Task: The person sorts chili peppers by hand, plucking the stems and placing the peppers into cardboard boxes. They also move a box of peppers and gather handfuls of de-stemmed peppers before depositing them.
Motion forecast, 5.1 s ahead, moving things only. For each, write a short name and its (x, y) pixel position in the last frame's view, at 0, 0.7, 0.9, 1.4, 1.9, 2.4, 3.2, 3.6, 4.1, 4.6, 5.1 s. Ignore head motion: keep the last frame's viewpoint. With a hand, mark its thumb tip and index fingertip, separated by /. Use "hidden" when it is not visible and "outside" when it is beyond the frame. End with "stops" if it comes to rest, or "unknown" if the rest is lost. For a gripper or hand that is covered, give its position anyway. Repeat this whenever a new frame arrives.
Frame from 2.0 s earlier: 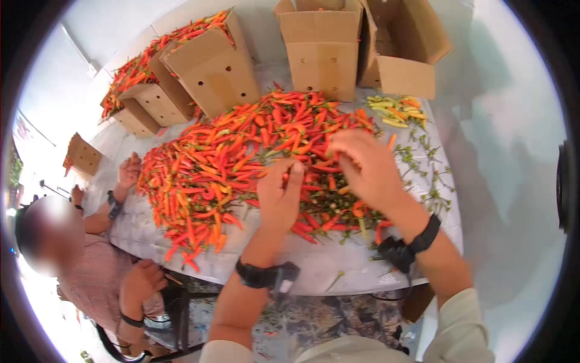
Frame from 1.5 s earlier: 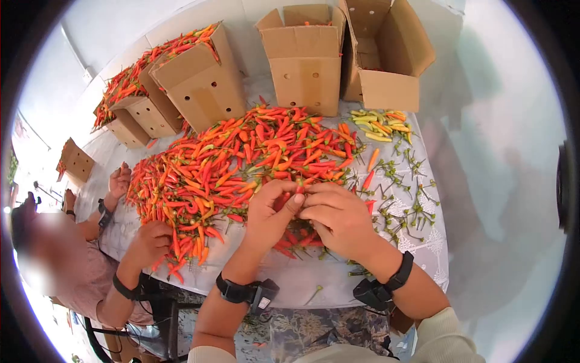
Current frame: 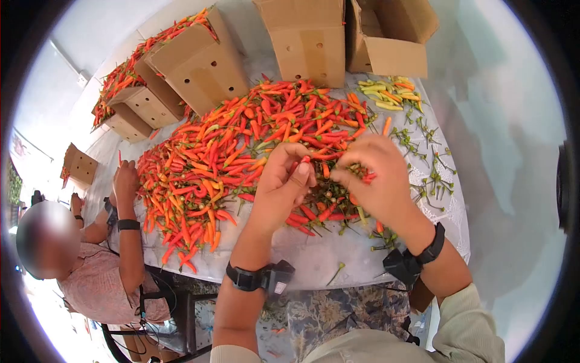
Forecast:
plump red chili pepper: hidden (302, 179) (314, 158) (312, 173) (280, 163) (271, 167) (172, 72) hidden hidden hidden hidden
handful of red chili peppers: hidden hidden hidden hidden hidden hidden hidden (300, 164) (281, 156) (260, 154) (281, 168)
slender red chili pepper: hidden hidden hidden hidden hidden hidden hidden hidden hidden (326, 152) (320, 164)
left hand: (305, 159)/(309, 153) (187, 97)/(190, 95) (226, 86)/(229, 91) (309, 158)/(303, 162) (296, 146)/(299, 150) (294, 153)/(292, 156) (187, 58)/(167, 55) (314, 156)/(317, 150) (297, 146)/(299, 147) (278, 141)/(276, 141) (298, 170)/(292, 161)
right hand: (339, 178)/(348, 166) (329, 189)/(330, 178) (336, 173)/(339, 158) (342, 157)/(340, 156) (351, 147)/(342, 149) (357, 158)/(353, 142) (330, 194)/(329, 183) (338, 170)/(339, 166) (343, 161)/(343, 153) (349, 155)/(350, 148) (344, 161)/(348, 151)

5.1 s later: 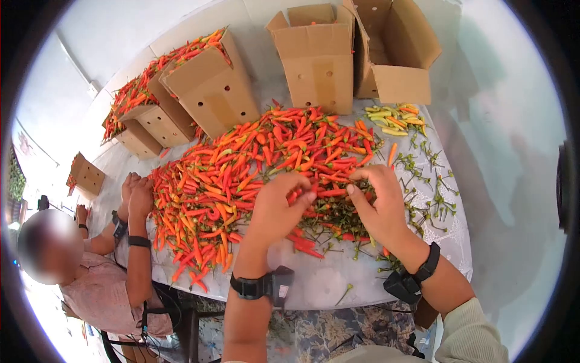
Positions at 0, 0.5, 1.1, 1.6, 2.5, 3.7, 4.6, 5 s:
handful of red chili peppers: (295, 195) (307, 201) (312, 199) (283, 182) (269, 191) (318, 219) (324, 217) (318, 214)
left hand: (310, 197)/(305, 189) (324, 199)/(322, 189) (330, 196)/(331, 197) (255, 164)/(285, 155) (269, 168)/(277, 166) (329, 198)/(333, 198) (332, 190)/(339, 190) (326, 192)/(333, 199)
right hand: (354, 189)/(357, 180) (345, 201)/(350, 193) (346, 199)/(349, 193) (357, 174)/(351, 161) (327, 153)/(328, 144) (340, 192)/(343, 198) (344, 187)/(349, 184) (359, 167)/(358, 179)

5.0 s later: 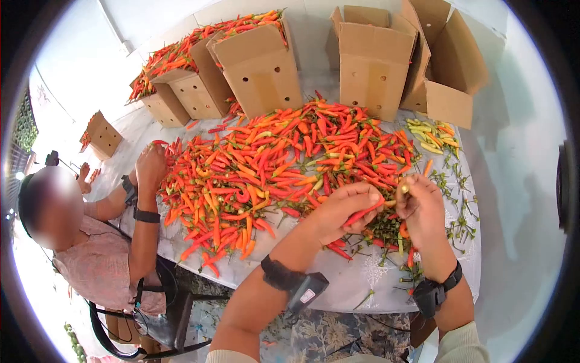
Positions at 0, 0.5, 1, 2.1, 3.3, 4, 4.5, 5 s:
handful of red chili peppers: (361, 214) (299, 168) (273, 155) (359, 192) (364, 201) (249, 173) (243, 167) (365, 202)
left hand: (373, 193)/(377, 202) (275, 154)/(300, 139) (288, 148)/(286, 149) (367, 179)/(368, 173) (385, 193)/(387, 196) (260, 171)/(244, 173) (259, 159)/(247, 160) (373, 197)/(379, 192)
right hand: (409, 175)/(406, 187) (401, 180)/(402, 171) (404, 182)/(404, 179) (404, 177)/(397, 177) (395, 192)/(401, 189) (440, 170)/(445, 160) (432, 170)/(436, 161) (396, 194)/(389, 195)

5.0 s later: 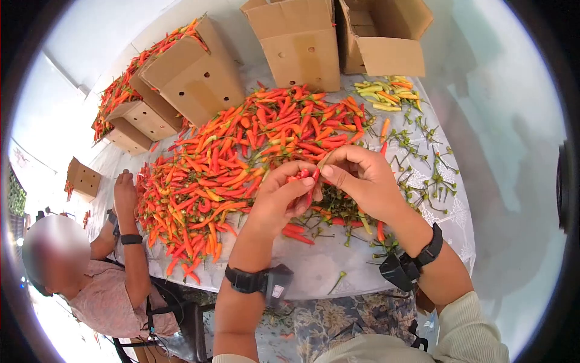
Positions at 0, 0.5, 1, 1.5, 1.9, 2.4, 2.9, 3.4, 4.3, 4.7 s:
handful of red chili peppers: (302, 184) (297, 181) (289, 189) (229, 165) (220, 168) (218, 167) (182, 180) stops
left hand: (308, 177)/(316, 170) (313, 177)/(316, 176) (295, 166)/(301, 167) (205, 160)/(220, 134) (192, 166)/(213, 136) (188, 169)/(210, 136) (164, 187)/(171, 154) (169, 176)/(169, 156) (181, 179)/(168, 155) (178, 180)/(168, 157)
right hand: (325, 169)/(321, 172) (326, 175)/(331, 176) (348, 154)/(352, 151) (348, 157)/(346, 141) (346, 159)/(344, 147) (344, 161)/(343, 151) (345, 160)/(343, 152) (344, 160)/(341, 152) stops

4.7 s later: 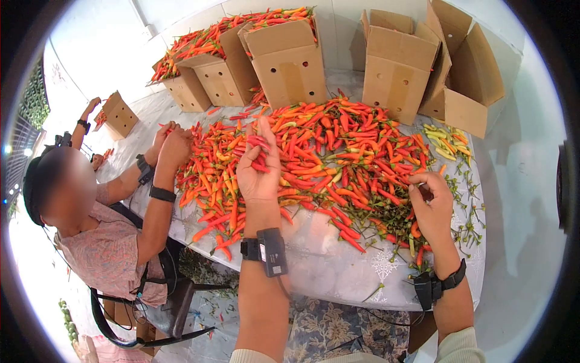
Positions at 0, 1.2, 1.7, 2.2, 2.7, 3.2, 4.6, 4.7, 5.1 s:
handful of red chili peppers: (258, 153) (256, 155) (278, 157) (345, 161) (329, 156) (347, 171) (367, 180) (372, 187) (381, 193)
handful of green chili stems: hidden (391, 213) (391, 213) (391, 213) (410, 200) (446, 177) hidden hidden hidden
left hand: (256, 149)/(247, 124) (254, 149)/(245, 124) (276, 142)/(272, 120) (354, 160)/(350, 145) (345, 154)/(332, 142) (365, 168)/(357, 157) (386, 181)/(383, 178) (390, 191)/(387, 185) (401, 199)/(398, 191)
right hand: (414, 188)/(415, 182) (412, 190)/(414, 180) (405, 200)/(408, 191) (407, 197)/(408, 189) (406, 209)/(410, 192) (442, 176)/(444, 164) (417, 189)/(419, 182) (413, 192)/(415, 185) (414, 190)/(417, 186)

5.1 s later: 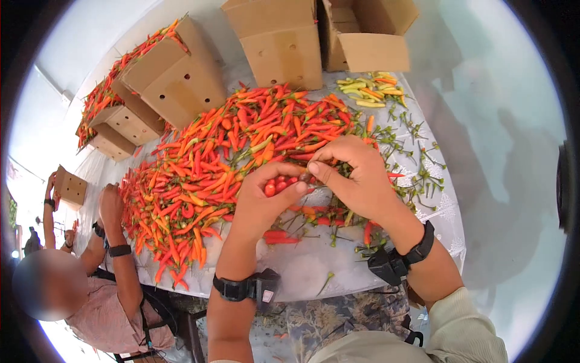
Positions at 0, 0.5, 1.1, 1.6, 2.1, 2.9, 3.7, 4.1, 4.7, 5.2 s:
handful of red chili peppers: (279, 185) (260, 174) (253, 183) (224, 182) (229, 183) (233, 182) (235, 170) (246, 175) (269, 191) (274, 188)
browned red chili pepper: (306, 175) (501, 160) hidden hidden hidden hidden hidden hidden hidden hidden
red chili pepper: hidden hidden hidden hidden hidden hidden (279, 188) (276, 163) (285, 184) (288, 182)
left hand: (304, 183)/(301, 174) (274, 167)/(271, 164) (253, 159)/(257, 161) (214, 154)/(222, 161) (223, 156)/(228, 160) (228, 153)/(233, 161) (250, 161)/(248, 165) (265, 163)/(265, 160) (289, 189)/(293, 182) (295, 188)/(300, 188)
right hand: (315, 168)/(320, 162) (515, 158)/(508, 155) (472, 238)/(474, 235) (326, 175)/(326, 145) (299, 191)/(298, 185) (296, 198)/(288, 182) (297, 200)/(295, 189) (295, 182)/(301, 172) (293, 182)/(298, 177) (302, 184)/(317, 181)

